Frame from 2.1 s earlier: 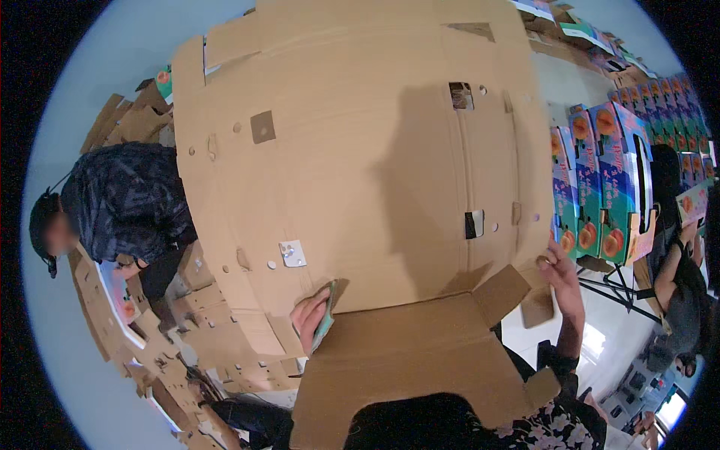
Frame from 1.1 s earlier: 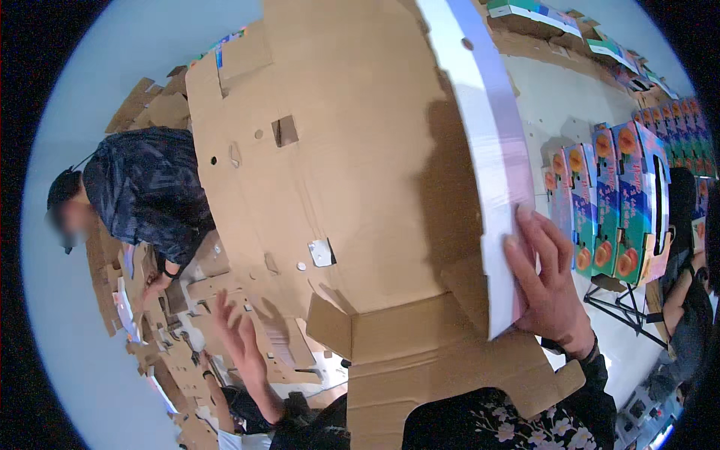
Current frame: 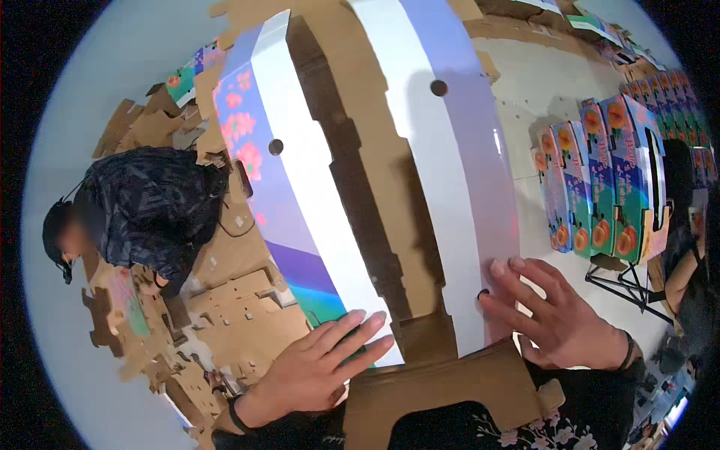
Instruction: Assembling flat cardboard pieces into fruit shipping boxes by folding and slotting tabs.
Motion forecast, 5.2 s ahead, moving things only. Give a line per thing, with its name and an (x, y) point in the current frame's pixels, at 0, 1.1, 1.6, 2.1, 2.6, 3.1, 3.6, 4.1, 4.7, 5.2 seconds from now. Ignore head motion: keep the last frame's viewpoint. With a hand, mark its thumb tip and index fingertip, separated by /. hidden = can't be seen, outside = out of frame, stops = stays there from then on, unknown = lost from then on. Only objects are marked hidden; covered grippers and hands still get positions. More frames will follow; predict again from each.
printed cardboard peach box: (371, 191) (371, 194) (375, 191) (360, 186) (392, 254) (360, 215) (232, 125) (130, 134) (359, 132) (368, 145)
left hand: (343, 376)/(391, 336) (327, 342)/(281, 290) (327, 327)/(284, 285) (327, 336)/(280, 305) (281, 370)/(224, 284) (201, 305)/(200, 180) (66, 185)/(76, 146) unknown
right hand: (521, 332)/(487, 293) (527, 288)/(521, 236) (526, 274)/(523, 224) (571, 264)/(558, 159) (574, 333)/(533, 221) (583, 159)/outside (458, 79)/(449, 12) (301, 63)/outside (494, 125)/(485, 76) (494, 155)/(496, 109)

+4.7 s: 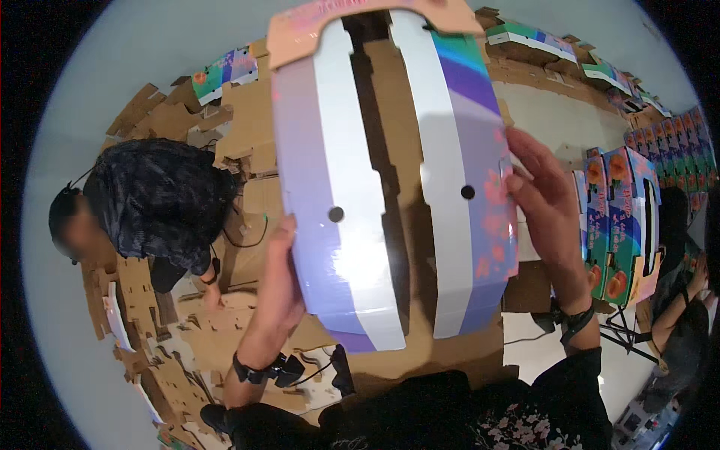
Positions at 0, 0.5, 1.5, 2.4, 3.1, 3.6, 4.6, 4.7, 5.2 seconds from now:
printed cardboard peach box: (391, 169) (397, 182) (392, 185) (398, 178) (406, 140) (402, 182) (405, 216) (404, 216) (409, 221)
left hand: (284, 217)/(316, 210) (384, 337)/(380, 253) (328, 334)/(290, 308) (356, 340)/(321, 311) (357, 277)/(318, 240) (332, 316)/(315, 285) (336, 357)/(298, 308) (334, 363)/(307, 311) (330, 335)/(301, 288)
right hand: (509, 177)/(507, 131) (505, 203)/(512, 162) (509, 299)/(537, 256) (484, 323)/(504, 282) (483, 251)/(506, 210) (507, 288)/(512, 256) (514, 331)/(536, 279) (521, 335)/(532, 282) (524, 297)/(530, 264)

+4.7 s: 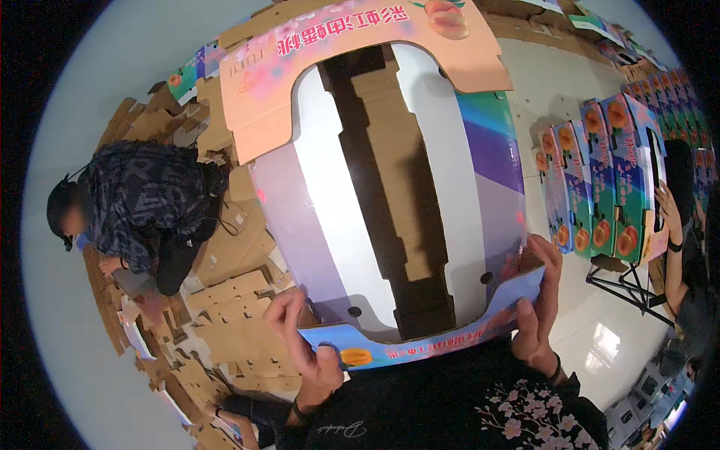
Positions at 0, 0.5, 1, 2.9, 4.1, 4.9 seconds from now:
printed cardboard peach box: (388, 180) (386, 185) (416, 155) (638, 179) stops
printed cardboard peach box: hidden hidden hidden (318, 63) (311, 52) (344, 140)
left hand: (323, 343)/(293, 291) (317, 314)/(287, 268) (363, 305)/(308, 242) (445, 237)/(447, 224) (441, 241)/(442, 220) (399, 204)/(403, 180)
right hand: (525, 300)/(534, 240) (526, 257)/(530, 219) (552, 248)/(587, 204) (662, 200)/(671, 195) (495, 38)/(475, 40) (389, 338)/(378, 297)

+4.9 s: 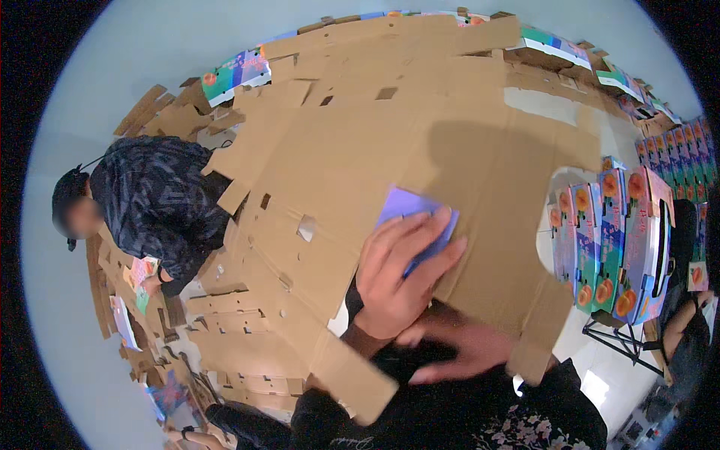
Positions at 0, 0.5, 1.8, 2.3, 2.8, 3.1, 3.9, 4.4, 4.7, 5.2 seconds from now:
printed cardboard peach box: (388, 186) (400, 208) (405, 221) (389, 226) (385, 223) (391, 219) (412, 217) (409, 219) (408, 220) (413, 207)
left hand: (444, 263)/(452, 243) (398, 389)/(397, 370) (386, 354)/(376, 341) (258, 335)/(256, 326) (212, 411)/(213, 367) (302, 375)/(258, 316) (373, 402)/(367, 347) (346, 377)/(315, 293) (328, 363)/(317, 295) (333, 330)/(311, 283)
right hand: (413, 380)/(405, 341) (537, 322)/(537, 309) (542, 352)/(573, 270) (516, 318)/(498, 274) (507, 340)/(497, 275) (509, 339)/(497, 277) (515, 366)/(498, 336) (545, 311)/(546, 263) (557, 310)/(545, 261) (549, 279)/(541, 238)

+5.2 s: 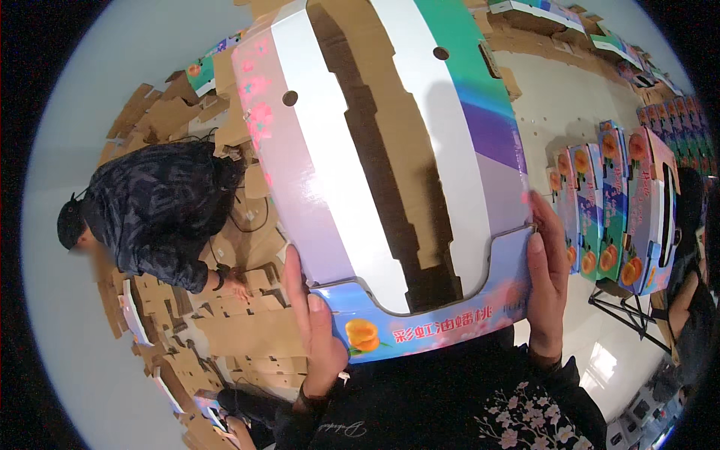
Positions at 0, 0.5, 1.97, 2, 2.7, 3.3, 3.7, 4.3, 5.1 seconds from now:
printed cardboard peach box: (394, 169) (398, 193) (289, 118) (296, 116) (396, 148) (405, 153) (402, 157) (402, 140) (407, 191)
left hand: (310, 298)/(291, 252) (366, 344)/(328, 297) (140, 201)/(149, 126) (152, 200)/(161, 124) (373, 302)/(349, 260) (357, 335)/(328, 313) (357, 324)/(329, 299) (335, 265)/(297, 217) (351, 362)/(333, 331)
right hand: (541, 237)/(531, 194) (560, 255)/(556, 196) (537, 276)/(595, 173) (521, 281)/(580, 173) (499, 228)/(531, 167) (512, 292)/(546, 263) (489, 302)/(505, 269) (506, 249)/(515, 207) (521, 350)/(545, 260)

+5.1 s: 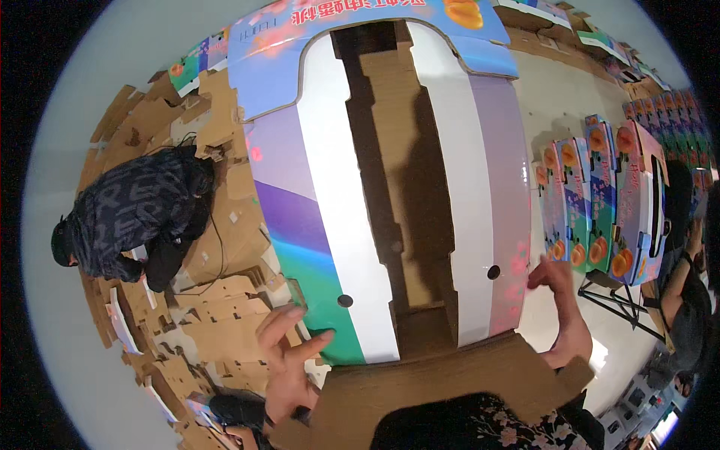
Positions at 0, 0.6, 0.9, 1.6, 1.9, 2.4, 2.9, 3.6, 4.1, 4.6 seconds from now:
printed cardboard peach box: (394, 186) (394, 182) (390, 177) (389, 173) (392, 171) (446, 157) (560, 155) (634, 179) stops
left hand: (342, 364)/(322, 333) (295, 326)/(274, 270) (288, 315)/(287, 266) (302, 314)/(289, 268) (308, 285)/(290, 246) (433, 311)/(346, 248) (415, 270)/(415, 245) (434, 278)/(440, 269) (440, 281)/(444, 272) (441, 280)/(447, 267)
right hand: (516, 345)/(537, 253) (539, 278)/(533, 218) (543, 267)/(531, 214) (538, 259)/(532, 211) (531, 255)/(533, 207) (557, 253)/(598, 206) (598, 224)/(613, 191) (635, 173)/(646, 161) (467, 143)/(484, 127) (492, 64)/(476, 65)

